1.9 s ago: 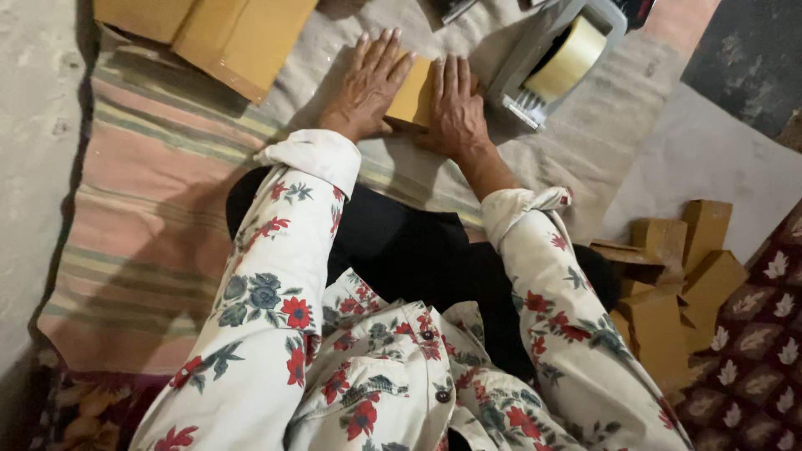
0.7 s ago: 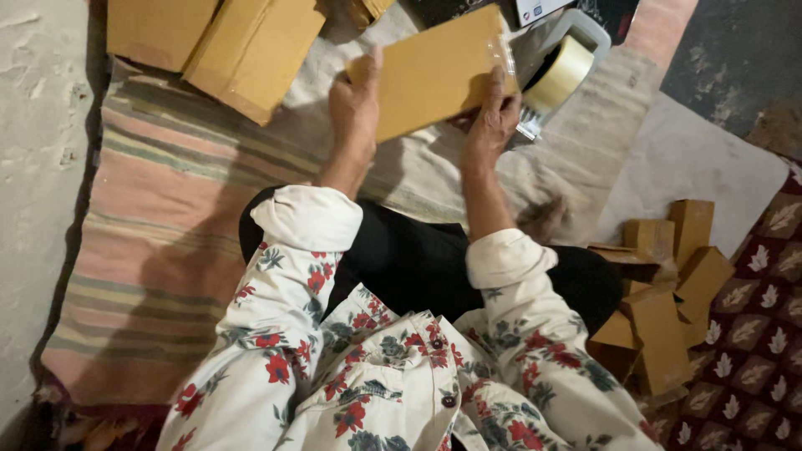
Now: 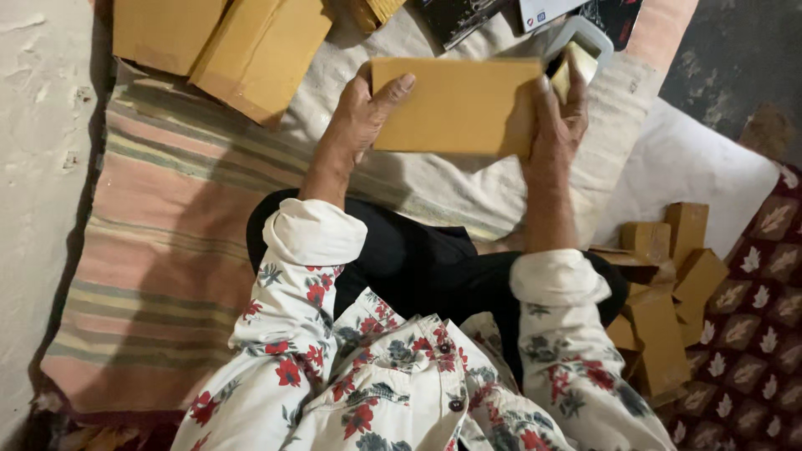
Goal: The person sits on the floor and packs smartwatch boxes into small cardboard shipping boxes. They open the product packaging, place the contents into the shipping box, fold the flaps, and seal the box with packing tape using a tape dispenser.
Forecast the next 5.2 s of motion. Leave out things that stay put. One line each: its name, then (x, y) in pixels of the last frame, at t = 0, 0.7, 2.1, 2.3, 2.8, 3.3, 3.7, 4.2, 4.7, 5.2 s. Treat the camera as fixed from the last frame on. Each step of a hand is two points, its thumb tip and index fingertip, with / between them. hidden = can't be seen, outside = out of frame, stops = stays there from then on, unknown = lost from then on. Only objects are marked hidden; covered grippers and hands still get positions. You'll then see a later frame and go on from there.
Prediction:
small brown cardboard shipping box: (456, 106) (458, 99) (399, 78) (445, 81) (478, 131) (471, 118) (459, 130) (453, 122) (484, 79) (728, 222)
left hand: (410, 81)/(408, 71) (417, 89)/(353, 53) (357, 57)/(337, 49) (407, 77)/(381, 54) (438, 97)/(419, 78) (433, 75)/(416, 44) (428, 92)/(400, 102) (419, 78)/(385, 88) (355, 45)/(369, 56) (398, 79)/(384, 80)
right hand: (543, 83)/(555, 57) (523, 116)/(508, 122) (458, 136)/(460, 130) (498, 120)/(491, 119) (531, 124)/(565, 84) (519, 122)/(545, 85) (506, 136)/(498, 129) (503, 120)/(488, 128) (545, 121)/(532, 121) (701, 224)/(682, 216)

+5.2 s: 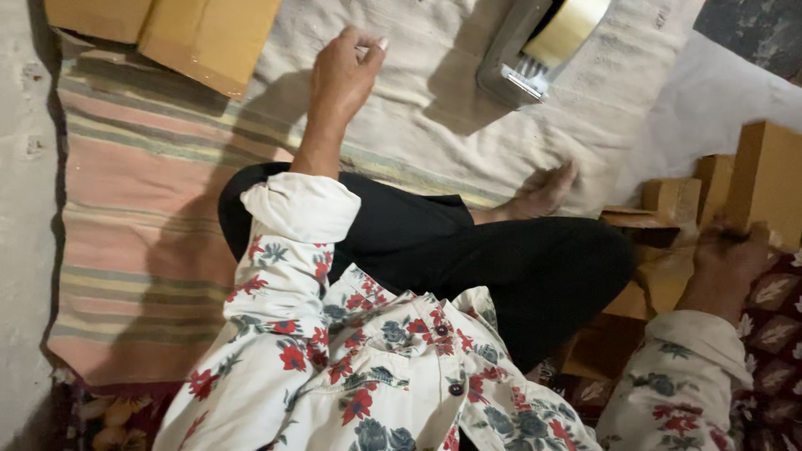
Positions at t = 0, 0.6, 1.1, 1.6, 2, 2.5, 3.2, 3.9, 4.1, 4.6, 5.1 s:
black ULTRA smartwatch box lid: outside outside outside outside outside outside (414, 68) (425, 84) (420, 77) (376, 55) (376, 81)
white smartwatch tray with orange strap: hidden hidden hidden hidden hidden outside (419, 89) (420, 94) (433, 95) (429, 82) (443, 38)
left hand: (386, 45)/(372, 47) (388, 52)/(369, 49) (392, 61)/(380, 62) (403, 57)/(386, 52) (403, 63)/(383, 53) (400, 41)/(378, 33) (428, 102)/(404, 96) (430, 93)/(409, 100) (426, 88)/(403, 89) (380, 23)/(354, 2) outside/(374, 28)
right hand: (734, 190)/(713, 181) (689, 153)/(676, 147) (423, 129)/(416, 121) (403, 164)/(405, 140) (407, 133)/(409, 111) outside (427, 113)/(417, 95) (416, 116)/(409, 97) (437, 116)/(428, 96) (449, 100)/(448, 87) (455, 91)/(492, 65)

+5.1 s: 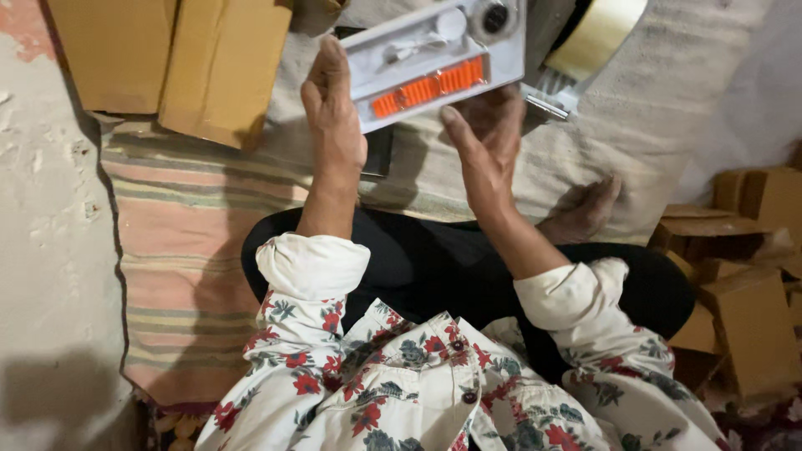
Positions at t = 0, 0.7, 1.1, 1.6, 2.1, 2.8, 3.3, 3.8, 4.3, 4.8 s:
black ULTRA smartwatch box lid: (368, 119) (370, 110) (364, 75) (360, 80) (360, 80) (360, 80) (360, 80) (360, 80) (369, 77) (398, 62)
white smartwatch tray with orange strap: (429, 63) (479, 57) (472, 66) (509, 122) (411, 48) (476, 89) (490, 98) (489, 61) (637, 47) (506, 80)
left hand: (328, 44)/(360, 66) (386, 110)/(325, 62) (375, 83)/(378, 71) (418, 110)/(450, 134) (309, 64)/(346, 37) (375, 64)/(403, 65) (408, 61)/(413, 67) (380, 53)/(390, 77) (384, 112)/(390, 30) (435, 111)/outside
right hand: (450, 112)/(489, 75) (602, 30)/(572, 55) (600, 37)/(568, 51) (444, 100)/(481, 36) (393, 154)/(430, 69) (554, 56)/(543, 66) (571, 68)/(553, 81) (554, 96)/(560, 96) (700, 90)/(684, 77) (548, 111)/(599, 88)

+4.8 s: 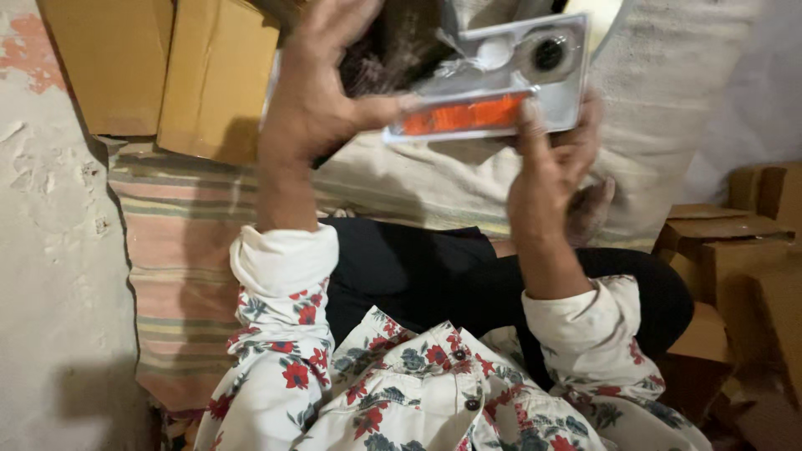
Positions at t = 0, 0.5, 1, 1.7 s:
black ULTRA smartwatch box lid: (351, 69) (429, 91) (450, 79) (407, 111)
white smartwatch tray with orange strap: (489, 81) (441, 107) (449, 97) hidden
left hand: (413, 115)/outside (469, 151)/(468, 26) (471, 134)/(465, 23) (379, 136)/(367, 90)
right hand: (530, 110)/(583, 85) (483, 118)/(514, 55) (516, 96)/(524, 65) (469, 106)/(483, 62)

